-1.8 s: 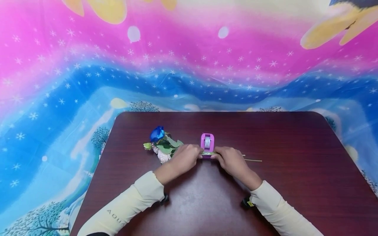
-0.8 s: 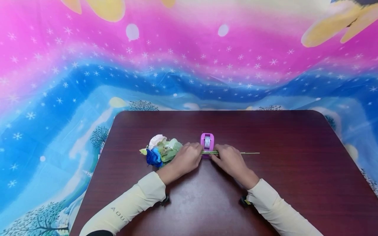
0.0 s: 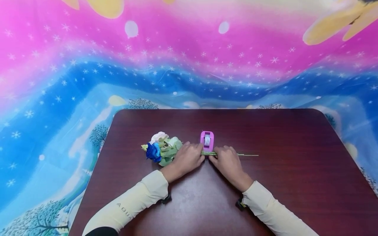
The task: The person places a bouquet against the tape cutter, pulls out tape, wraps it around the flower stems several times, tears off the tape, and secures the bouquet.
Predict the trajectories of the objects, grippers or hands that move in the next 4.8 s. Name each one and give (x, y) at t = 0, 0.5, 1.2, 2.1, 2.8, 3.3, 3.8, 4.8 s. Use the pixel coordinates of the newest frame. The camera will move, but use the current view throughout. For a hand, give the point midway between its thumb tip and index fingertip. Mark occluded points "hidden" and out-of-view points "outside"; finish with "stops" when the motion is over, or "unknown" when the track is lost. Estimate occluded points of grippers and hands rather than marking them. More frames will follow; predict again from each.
pink tape dispenser: (207, 142) (206, 138) (206, 137) (205, 134) stops

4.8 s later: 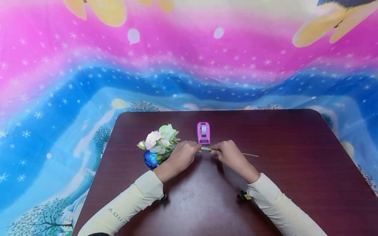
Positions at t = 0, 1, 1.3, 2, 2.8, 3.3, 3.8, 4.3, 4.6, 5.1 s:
artificial flower bouquet: (167, 144) (167, 152) (166, 150) stops

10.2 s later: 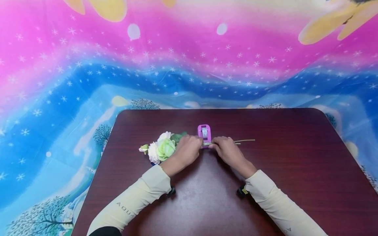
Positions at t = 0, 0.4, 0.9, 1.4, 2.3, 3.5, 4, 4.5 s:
artificial flower bouquet: (168, 147) (168, 150) (168, 151) (168, 151) (170, 153) (177, 130) (186, 121) (171, 124)
left hand: (200, 147) (200, 148) (201, 150) (202, 150) (203, 152) (210, 143) (194, 143) (182, 144)
right hand: (212, 145) (213, 146) (212, 149) (210, 149) (212, 149) (213, 154) (201, 156) (183, 163)

